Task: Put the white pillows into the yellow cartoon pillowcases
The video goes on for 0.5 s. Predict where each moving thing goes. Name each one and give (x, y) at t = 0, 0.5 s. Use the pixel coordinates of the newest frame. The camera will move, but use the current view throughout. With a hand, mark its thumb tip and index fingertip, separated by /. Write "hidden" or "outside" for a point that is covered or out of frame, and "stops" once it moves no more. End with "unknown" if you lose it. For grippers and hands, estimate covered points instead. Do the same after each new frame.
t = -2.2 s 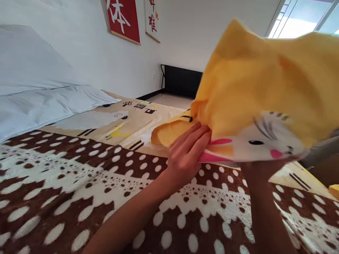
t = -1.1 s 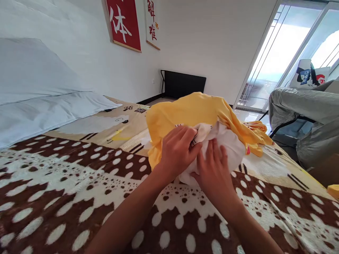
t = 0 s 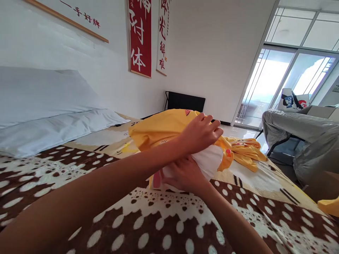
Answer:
yellow cartoon pillowcase: (172, 128) (167, 120)
white pillow: (199, 162) (181, 168)
left hand: (214, 128)/(213, 132) (215, 104)/(230, 106)
right hand: (165, 178)/(167, 164) (165, 136)/(174, 135)

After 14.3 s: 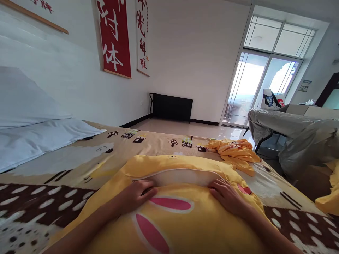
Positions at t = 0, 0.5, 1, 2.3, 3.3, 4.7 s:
yellow cartoon pillowcase: (183, 208) (176, 194) (176, 200) (170, 196) (169, 199) (168, 202)
white pillow: (183, 179) hidden hidden hidden (169, 186) (160, 193)
left hand: (159, 189)/(151, 197) (143, 131)/(136, 134) (138, 137)/(126, 148) (211, 219)/(211, 213) (220, 186)/(217, 187) (221, 176)/(222, 172)
right hand: (211, 189)/(208, 189) (233, 150)/(234, 155) (222, 154)/(226, 161) (214, 182)/(217, 181) (220, 167)/(217, 165) (229, 168)/(224, 160)

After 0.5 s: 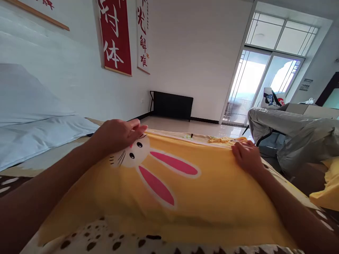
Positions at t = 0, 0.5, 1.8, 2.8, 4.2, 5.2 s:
yellow cartoon pillowcase: (177, 187) (177, 193) (172, 190) (171, 194) (170, 196) (174, 196)
white pillow: hidden hidden hidden (170, 182) (161, 188) (159, 190)
left hand: (147, 128)/(139, 132) (142, 134)/(130, 144) (210, 211)/(210, 206) (218, 182)/(216, 183) (220, 172)/(221, 169) (220, 176)/(225, 171)
right hand: (231, 147)/(233, 152) (221, 151)/(225, 158) (213, 178)/(216, 177) (219, 164)/(216, 162) (228, 165)/(223, 157) (229, 163)/(226, 154)

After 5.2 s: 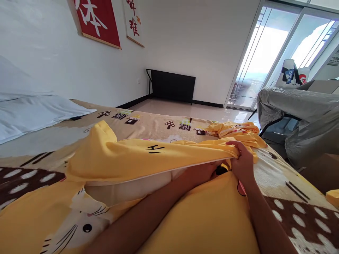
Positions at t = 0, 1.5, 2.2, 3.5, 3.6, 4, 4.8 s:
right hand: (230, 157)/(227, 145) (224, 158)/(222, 157) (229, 162)/(225, 150) (225, 155)/(225, 153) (224, 154)/(225, 152) (226, 153)/(225, 148) (229, 158)/(224, 154)

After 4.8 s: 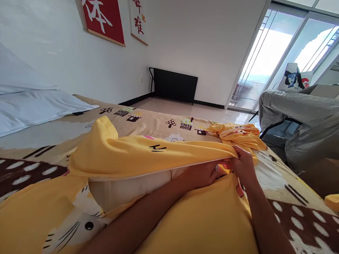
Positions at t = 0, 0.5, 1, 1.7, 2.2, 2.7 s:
white pillow: (132, 188) (132, 189) (128, 193) (126, 194) stops
left hand: (217, 171)/(226, 159) (216, 168)/(219, 167) (218, 163)/(219, 162) (217, 159)/(221, 158) (220, 162)/(222, 159) (220, 168)/(225, 168)
right hand: (230, 158)/(225, 154) (230, 158)/(224, 153) (227, 161)/(222, 155) (225, 163)/(222, 161) (220, 161)/(218, 158) (223, 159)/(221, 160)

